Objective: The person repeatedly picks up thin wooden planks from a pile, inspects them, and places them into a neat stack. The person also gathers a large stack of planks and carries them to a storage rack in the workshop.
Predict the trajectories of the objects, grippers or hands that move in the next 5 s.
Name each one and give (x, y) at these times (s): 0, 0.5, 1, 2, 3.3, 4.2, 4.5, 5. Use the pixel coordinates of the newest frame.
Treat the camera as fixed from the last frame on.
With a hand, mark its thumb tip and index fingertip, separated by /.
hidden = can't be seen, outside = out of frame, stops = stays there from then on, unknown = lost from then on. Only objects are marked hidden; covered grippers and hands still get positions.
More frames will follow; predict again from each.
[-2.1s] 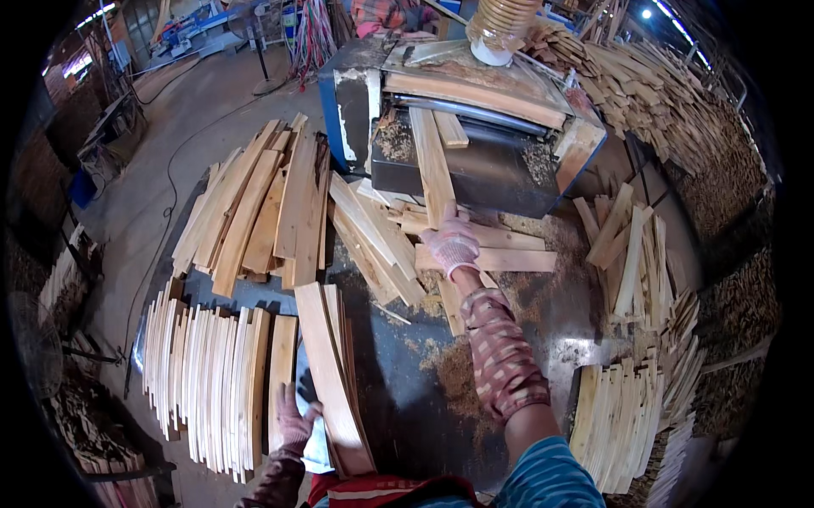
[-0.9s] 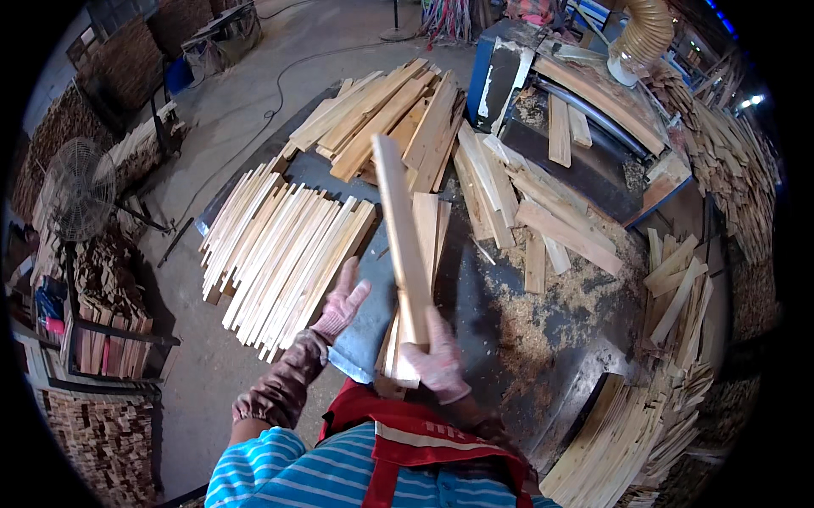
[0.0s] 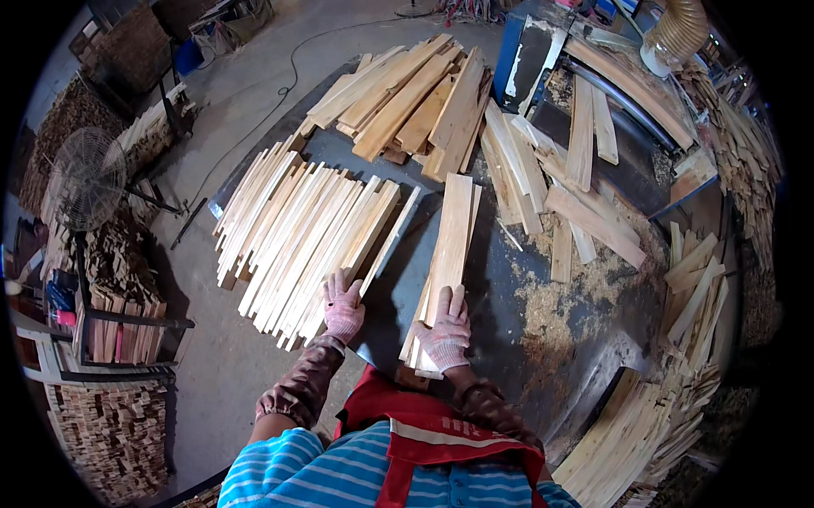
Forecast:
yellowish wooden plank: (388, 248) (360, 260) (360, 260) (360, 260) hidden hidden hidden hidden
stack of wooden planks: (444, 273) (445, 269) (460, 291) (474, 310) stops
pale wooden plank: (580, 133) (580, 133) (580, 133) (580, 133) (375, 248) (408, 232) hidden hidden
knotty wooden plank: (604, 124) (604, 124) (604, 124) (604, 124) (519, 320) (542, 318) stops
pale pinkish plank: hidden hidden (667, 141) (667, 141) (667, 141) (609, 170) (580, 184) (510, 209)
tan wooden plank: hidden hidden hidden (626, 116) (626, 116) (626, 116) (557, 145) (536, 314)
left hand: (357, 304)/(359, 279) (412, 301)/(400, 282) (432, 298)/(435, 298) (477, 244)/(456, 215) (341, 291)/(325, 265) (532, 196)/(529, 189) (510, 222)/(507, 212) (467, 210)/(464, 208)
right hand: (418, 326)/(450, 288) (412, 324)/(446, 289) (464, 326)/(489, 309) (576, 225)/(582, 219) (503, 340)/(506, 340) (560, 169)/(552, 166) (548, 168)/(539, 164) (538, 372)/(536, 376)

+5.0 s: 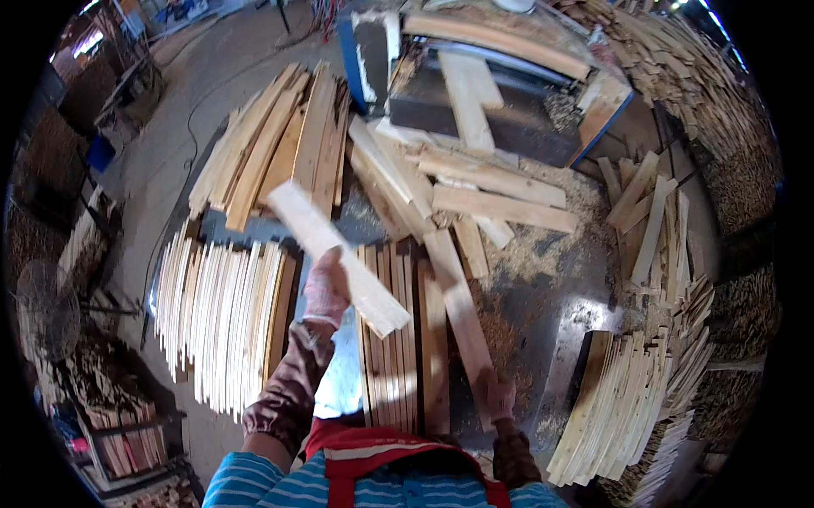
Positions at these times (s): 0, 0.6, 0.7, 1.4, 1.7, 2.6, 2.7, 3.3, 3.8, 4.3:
pale pinkish plank: (337, 258) (387, 190) (389, 197) (319, 223) (282, 316) (273, 328) (273, 328) hidden hidden hidden
pale wooden plank: (466, 104) (466, 104) (466, 104) (339, 194) (298, 316) (285, 327) (285, 327) hidden hidden hidden
pale wooden plank: (486, 83) (486, 83) (486, 83) (460, 114) (458, 146) (420, 350) (423, 356) (426, 340) stops
reddish wooden plank: (504, 208) (504, 208) (504, 208) (504, 208) (504, 208) (504, 208) (504, 208) (504, 208) (484, 243) (378, 171)
left hand: (337, 249)/(339, 245) (400, 249)/(401, 230) (395, 247)/(396, 229) (333, 284)/(331, 260) (282, 369)/(268, 355) (359, 340)/(342, 327) (363, 337)/(348, 326) (351, 334)/(336, 324) (425, 297)/(411, 263) (346, 261)/(342, 259)
right hand: (490, 372)/(491, 374) (451, 221)/(436, 226) (478, 192)/(463, 193) (465, 183)/(487, 166) (449, 225)/(462, 210) (425, 406)/(420, 408) (429, 419)/(427, 409) (480, 248)/(490, 226) (462, 259)/(464, 232) (442, 188)/(455, 144)

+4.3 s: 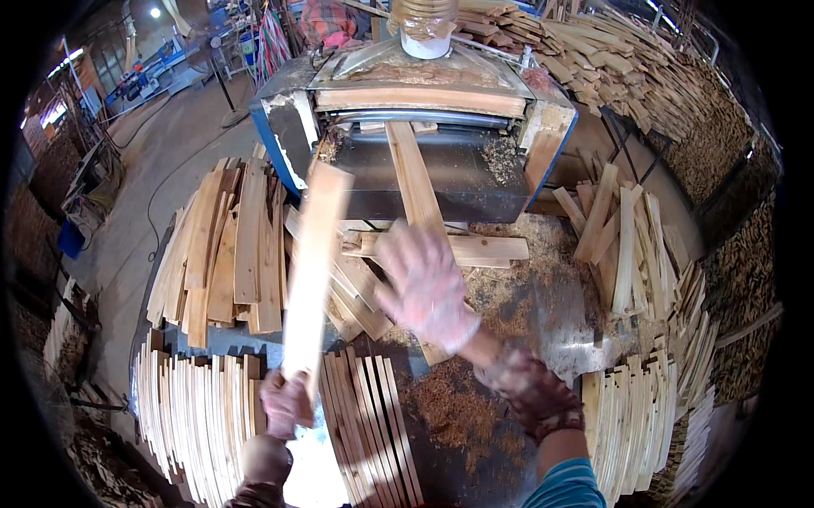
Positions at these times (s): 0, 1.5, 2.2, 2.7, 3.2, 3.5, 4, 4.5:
reddish wooden plank: (313, 279) (211, 247) stops
tan wooden plank: (415, 188) (311, 372) (320, 437) (319, 422) (319, 422) (319, 422) hidden hidden
dark-streaked wooden plank: hidden (407, 289) (441, 305) (446, 300) (357, 367) (350, 364) (301, 368) (278, 338)
split wooden plank: hidden (414, 169) (414, 169) (414, 169) (414, 169) (380, 260) (415, 298) (449, 394)
left hand: (302, 371)/(298, 368) (312, 404)/(337, 394) (334, 457)/(326, 449) (335, 417)/(320, 404) (381, 423)/(387, 409) (363, 439)/(379, 426) (309, 428)/(324, 416) (267, 404)/(291, 401)
right hand: (379, 293)/(385, 241) (449, 329)/(458, 295) (414, 462)/(418, 445) (488, 345)/(500, 323) (394, 335)/(400, 323) (380, 283)/(376, 280) (430, 350)/(424, 344) (470, 454)/(461, 448)

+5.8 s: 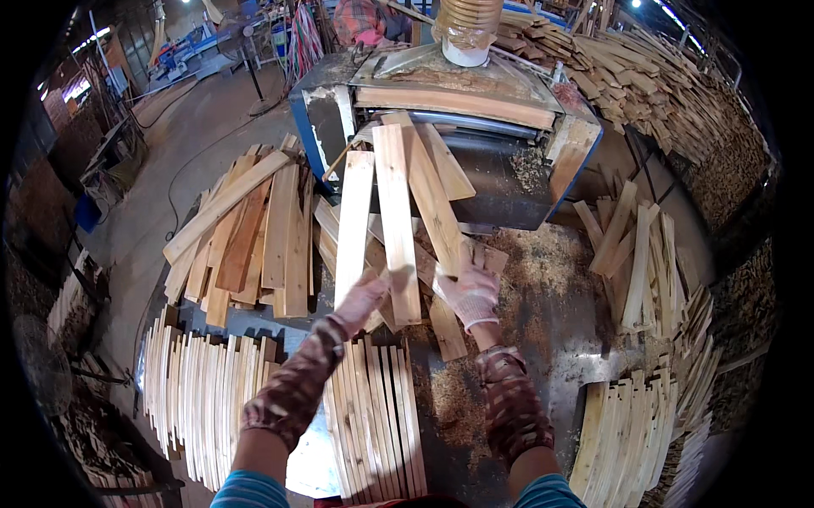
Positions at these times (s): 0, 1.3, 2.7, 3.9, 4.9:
whitish wooden plank: (354, 229) (354, 229) (389, 245) (400, 382) (276, 426)
pale pinkish plank: (397, 225) (265, 425) hidden hidden hidden
tan knotty plank: (430, 203) (519, 410) (561, 441) stops
tan wooden plank: (448, 163) (448, 163) (416, 187) (436, 400) (395, 387)
left hand: (389, 278)/(377, 270) (267, 454)/(247, 439) (408, 272)/(403, 266) (390, 409)/(389, 393) (322, 444)/(287, 413)
right hand: (445, 280)/(467, 247) (513, 467)/(521, 455) (408, 253)/(437, 212) (390, 475)/(420, 437) (423, 471)/(427, 445)

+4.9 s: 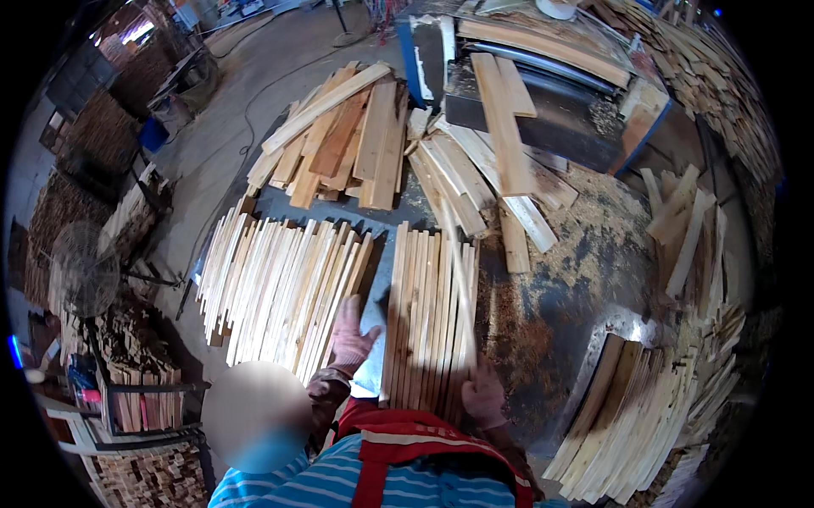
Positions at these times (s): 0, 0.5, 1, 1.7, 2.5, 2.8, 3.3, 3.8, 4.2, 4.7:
whitish wooden plank: (350, 295) (330, 289) (350, 304) hidden hidden hidden hidden hidden hidden hidden
tan knotty plank: (585, 404) (585, 404) (601, 408) hidden hidden hidden hidden hidden hidden hidden
tan wooden plank: (460, 292) (463, 331) (463, 331) hidden hidden hidden hidden hidden hidden hidden
pale wooden plank: (501, 124) (501, 124) (501, 124) (501, 124) (475, 224) (448, 260) (354, 306) hidden hidden hidden
tan wooden plank: (516, 86) (516, 86) (516, 86) (516, 86) (495, 226) (500, 270) (520, 289) (477, 321) stops
whitish wooden plank: hidden hidden hidden (514, 97) (514, 97) (514, 97) (514, 97) (514, 97) (501, 100) (389, 216)
whitish wooden plank: hidden hidden hidden hidden (537, 76) (537, 76) (537, 76) (537, 76) (537, 76) (504, 94)
left hand: (380, 334)/(356, 296) (331, 288)/(330, 282) (339, 337)/(331, 318) (459, 194)/(438, 174) (479, 282)/(482, 276) (431, 301)/(436, 294) (331, 353)/(322, 326) (397, 284)/(385, 252) (495, 161)/(501, 163) (364, 319)/(370, 308)
right hand: (466, 382)/(478, 354) (544, 372)/(561, 371) (592, 438)/(595, 449) (494, 166)/(520, 142) (483, 306)/(493, 291) (503, 318)/(509, 304) (515, 350)/(527, 334) (467, 390)/(474, 380) (527, 237)/(533, 226) (498, 157)/(519, 142)

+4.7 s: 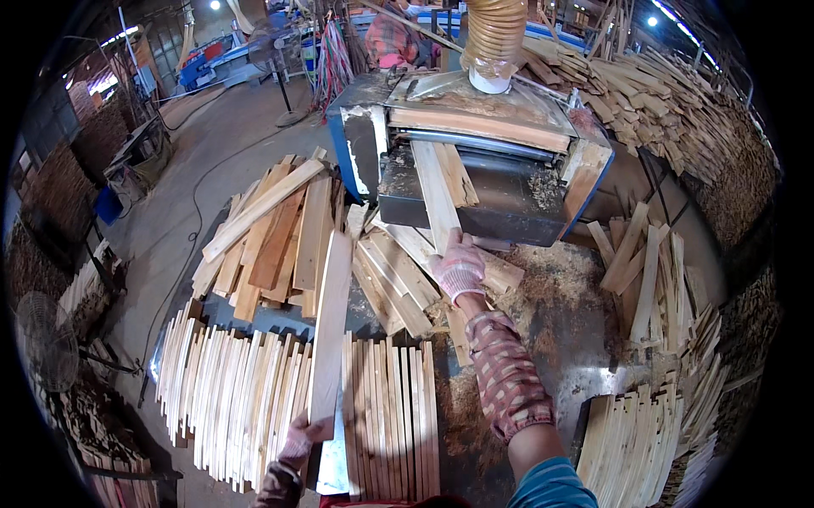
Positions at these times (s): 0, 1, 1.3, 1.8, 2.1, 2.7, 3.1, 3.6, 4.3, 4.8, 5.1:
whitish wooden plank: (331, 330) (315, 399) (315, 402) (315, 402) (315, 402) hidden hidden hidden hidden hidden hidden
whitish wooden plank: (438, 201) (435, 401) (430, 415) (430, 415) hidden hidden hidden hidden hidden hidden hidden
yellowish knotty plank: (458, 174) (458, 174) (458, 174) (411, 257) (455, 385) (316, 419) (261, 307) (266, 215) stops
pale wooden plank: hidden (418, 180) (418, 180) (418, 180) (418, 180) (418, 180) (418, 180) (417, 223) (384, 277) (331, 369) (319, 414)
split wooden plank: hidden hidden hidden hidden (441, 177) (441, 177) (441, 177) (441, 177) (434, 209) (442, 314) (456, 348)
left hand: (320, 425)/(324, 413) (335, 452)/(326, 439) (344, 434)/(339, 429) (339, 430)/(330, 426) (344, 433)/(336, 425) (307, 412)/(320, 406) (216, 320)/(229, 314) (379, 293)/(384, 288) (390, 337)/(395, 330) (326, 425)/(319, 407) (307, 462)/(293, 438)
right hand: (437, 257)/(458, 237) (447, 487)/(461, 467) (448, 403)/(452, 385) (427, 333)/(452, 296) (472, 444)/(496, 413) (401, 464)/(394, 420) (452, 354)/(468, 327) (431, 282)/(420, 283) (457, 240)/(451, 247) (468, 371)/(465, 363) (471, 405)/(474, 389)

